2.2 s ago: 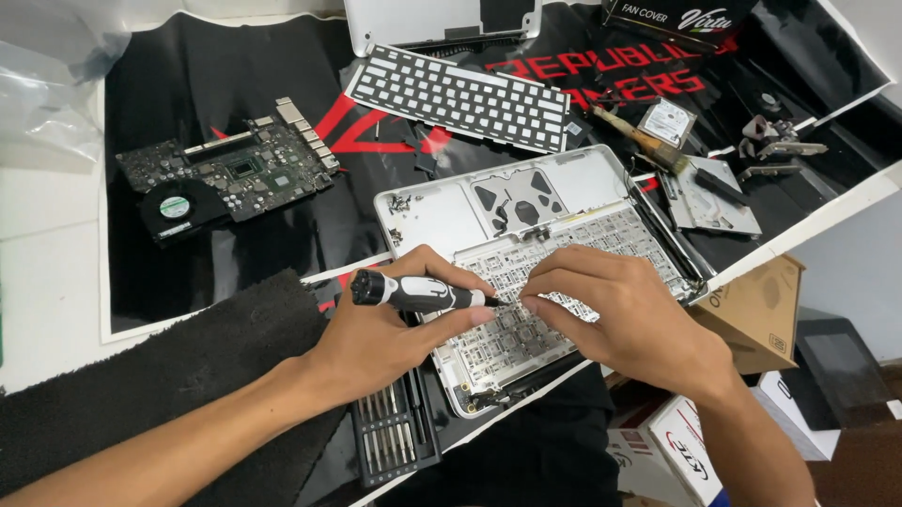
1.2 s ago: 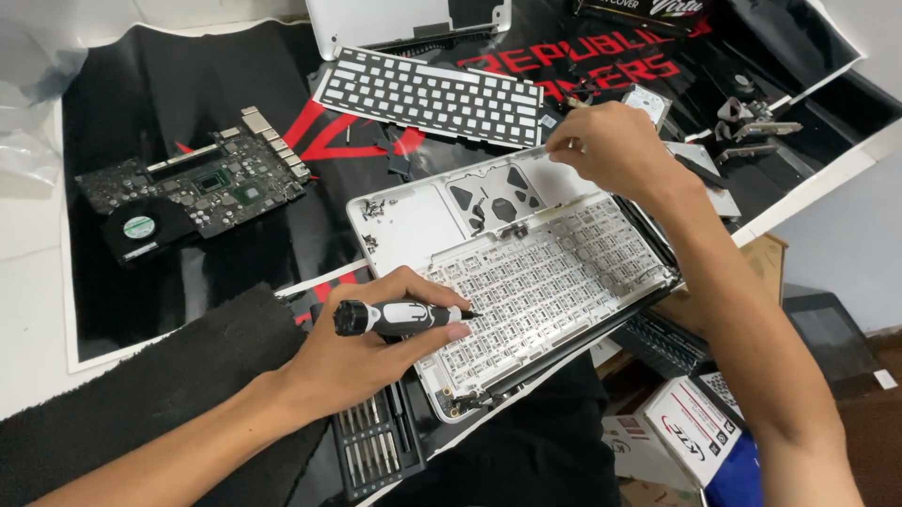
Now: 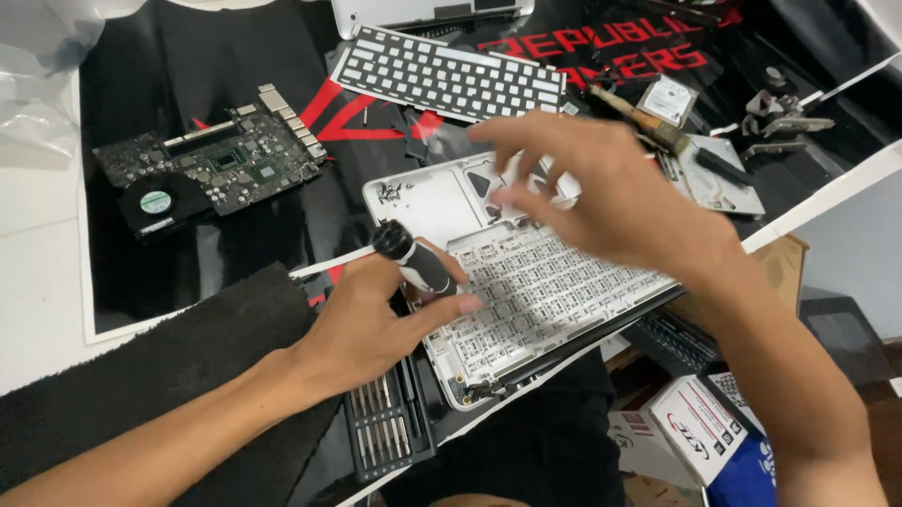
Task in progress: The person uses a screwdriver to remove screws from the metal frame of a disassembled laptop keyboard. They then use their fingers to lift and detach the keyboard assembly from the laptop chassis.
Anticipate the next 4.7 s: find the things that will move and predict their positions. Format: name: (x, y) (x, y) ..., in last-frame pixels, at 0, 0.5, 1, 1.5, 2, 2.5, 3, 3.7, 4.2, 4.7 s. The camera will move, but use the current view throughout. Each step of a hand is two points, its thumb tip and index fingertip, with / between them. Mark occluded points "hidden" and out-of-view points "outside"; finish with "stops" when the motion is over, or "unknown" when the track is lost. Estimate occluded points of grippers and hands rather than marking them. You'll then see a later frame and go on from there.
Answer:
black and white precision screwdriver: (420, 265) (493, 235) (495, 257) (492, 259) (487, 280) (494, 319) (498, 352) (507, 329) (522, 289) (509, 271)
left hand: (472, 299)/(461, 289) (453, 302)/(460, 274) (447, 310)/(455, 297) stops
right hand: (495, 202)/(467, 144) (482, 262)/(459, 199) (492, 285)/(461, 226) (489, 284)/(459, 228) (479, 306)/(461, 263) (482, 344)/(484, 334) (520, 379)/(494, 368) (525, 347)/(531, 347) (539, 308)/(505, 301) (482, 299)/(515, 264)

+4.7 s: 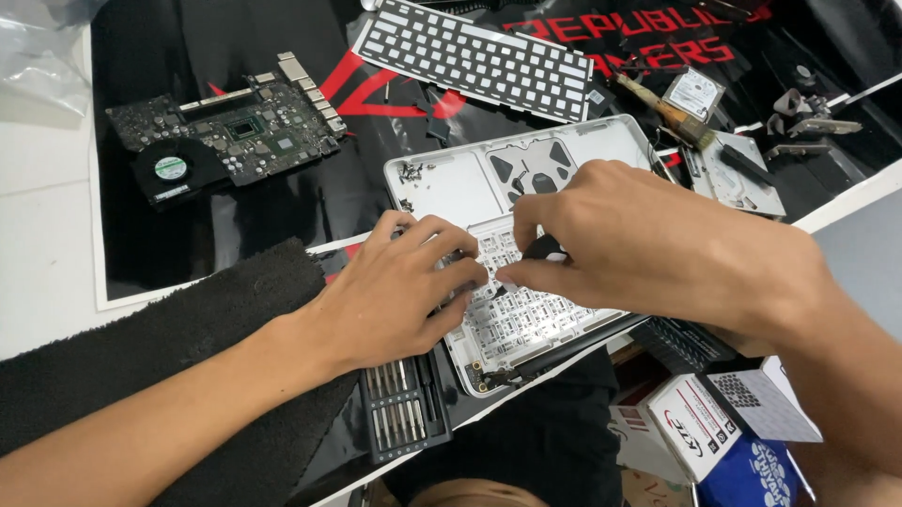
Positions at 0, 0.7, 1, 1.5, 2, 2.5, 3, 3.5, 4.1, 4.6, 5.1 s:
black and white precision screwdriver: (537, 255) (526, 271) (538, 258) (523, 264) (511, 265) (524, 252) (516, 244) (522, 243) (499, 177) (459, 211) (454, 225)
left hand: (469, 295)/(477, 279) (517, 305)/(539, 267) (533, 295)/(521, 279) (529, 298)/(515, 282) (536, 306)/(540, 266) (526, 298)/(510, 261) (530, 300)/(485, 265) (531, 311)/(522, 244) (547, 253)/(531, 225) (528, 237)/(514, 215) (505, 247)/(496, 229)
right hand: (508, 282)/(542, 249) (549, 284)/(552, 272) (608, 253)/(522, 263) (555, 269)/(471, 228) (494, 258)/(508, 237) (526, 304)/(499, 231) (544, 292)/(495, 234) (537, 273)/(528, 230) (519, 291)/(524, 267) (615, 185)/(599, 180) (596, 129)/(587, 123)

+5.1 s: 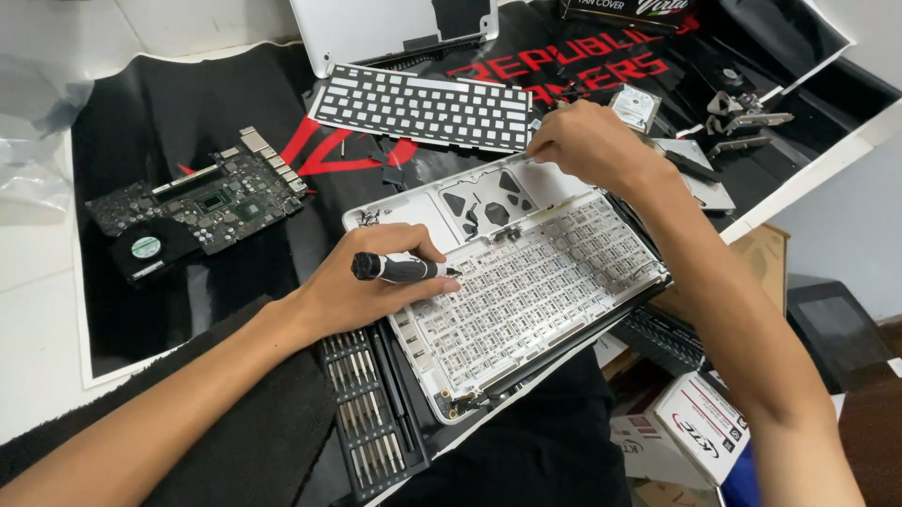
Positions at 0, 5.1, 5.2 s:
black and white precision screwdriver: (402, 268) (512, 340) (513, 339)
left hand: (451, 282)/(442, 266) (517, 383)/(474, 372) (511, 373)/(469, 368)
right hand: (540, 156)/(531, 152) (544, 409)/(591, 307) (515, 376)/(552, 292)

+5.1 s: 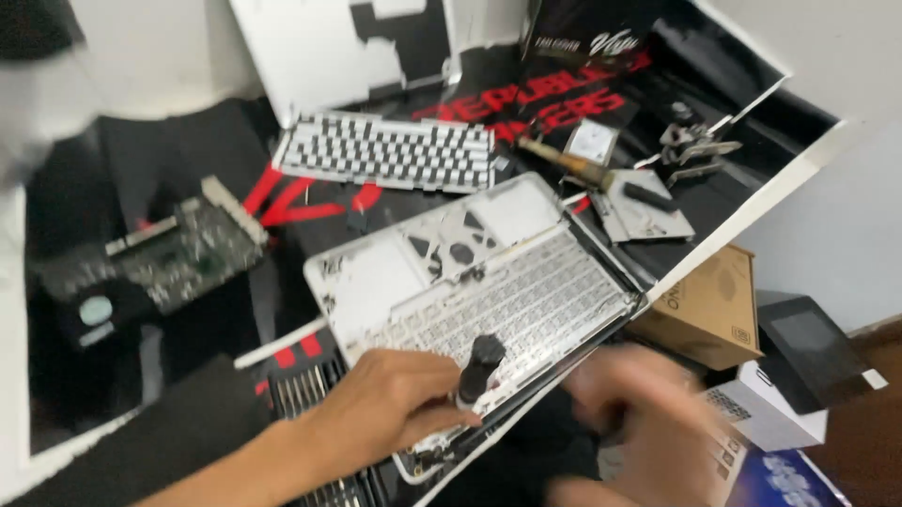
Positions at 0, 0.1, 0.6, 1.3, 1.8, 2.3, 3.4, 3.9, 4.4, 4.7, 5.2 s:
black and white precision screwdriver: (476, 375) (477, 372) (459, 391) (493, 371) (482, 368) (487, 361) (494, 365) (492, 355) (508, 349) (470, 323) (389, 309)
left hand: (482, 420)/(439, 410) (477, 410)/(433, 406) (467, 417)/(456, 404) (475, 412)/(470, 389) (479, 416)/(473, 390) (479, 406)/(469, 391) (477, 406)/(472, 379) (475, 405)/(470, 377) (475, 402)/(473, 380) (472, 383)/(468, 369) (460, 348)/(468, 350)
right hand: (504, 452)/(550, 339) (472, 419)/(507, 327) (461, 410)/(468, 359) (468, 406)/(501, 327) (468, 395)/(488, 335) (477, 392)/(477, 336) (473, 394)/(472, 339) (480, 386)/(483, 335) (482, 384)/(487, 301) (507, 368)/(497, 304) (468, 361)/(473, 342)

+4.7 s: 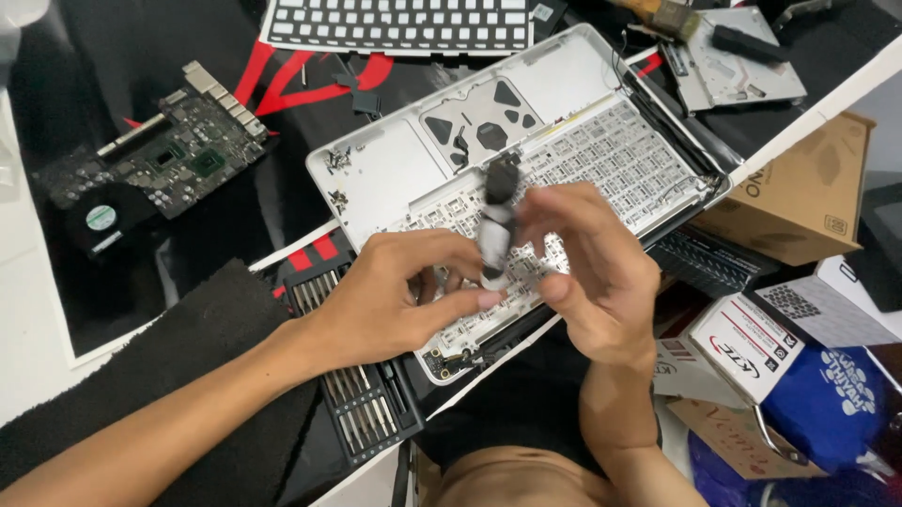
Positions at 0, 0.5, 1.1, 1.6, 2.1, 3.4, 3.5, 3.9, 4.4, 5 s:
black and white precision screwdriver: (496, 230) (395, 215) (395, 214) (398, 211) (404, 215) (410, 210) (411, 205) (413, 198) (439, 209) (457, 221)
left hand: (498, 299)/(495, 283) (483, 260)/(493, 261) (478, 255)/(487, 256) (478, 256)/(480, 262) (481, 261)/(486, 262) (480, 264)/(485, 257) (482, 264)/(480, 271) (484, 265)/(471, 288) (491, 287)/(493, 268) (492, 303)/(490, 294)
right hand: (540, 282)/(529, 204) (494, 274)/(500, 252) (507, 258)/(514, 247) (548, 44)/(549, 40) (536, 47)/(540, 46) (545, 34)/(539, 41) (547, 37)/(539, 40) (529, 46)/(529, 50) (522, 55)/(520, 57) (505, 73)/(507, 69)

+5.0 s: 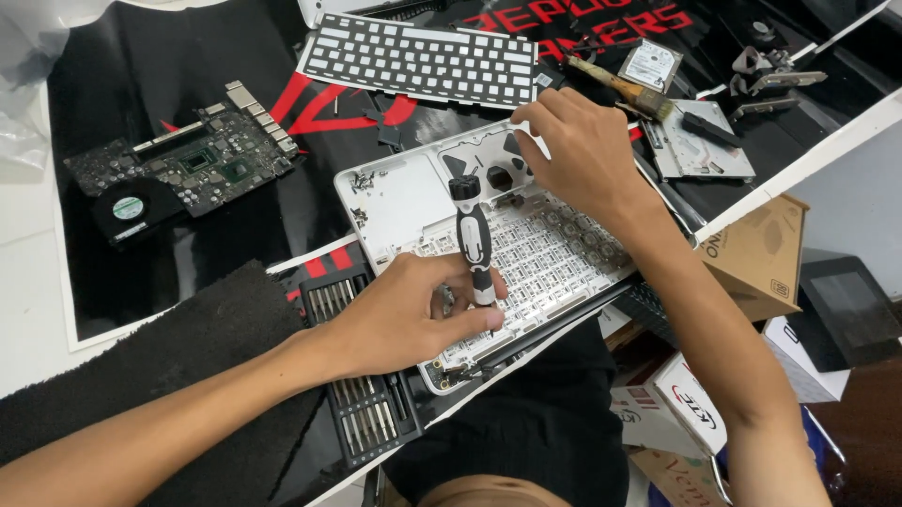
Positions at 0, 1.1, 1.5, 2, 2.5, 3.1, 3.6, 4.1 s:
black and white precision screwdriver: (475, 242) (541, 240) (548, 237) (539, 239) (534, 243) (534, 245) (535, 245) (523, 254)
left hand: (501, 316)/(498, 310) (482, 412)/(451, 303) (483, 444)/(488, 385) (484, 427)/(484, 375) (485, 422)/(477, 360) (488, 417)/(473, 360) (493, 409)/(466, 356) (494, 406)/(465, 355)
right hand: (517, 127)/(520, 124) (514, 264)/(584, 179) (527, 259)/(592, 190) (515, 264)/(575, 194) (513, 267)/(569, 198) (512, 271)/(571, 201) (509, 270)/(568, 203) (502, 275)/(554, 215)

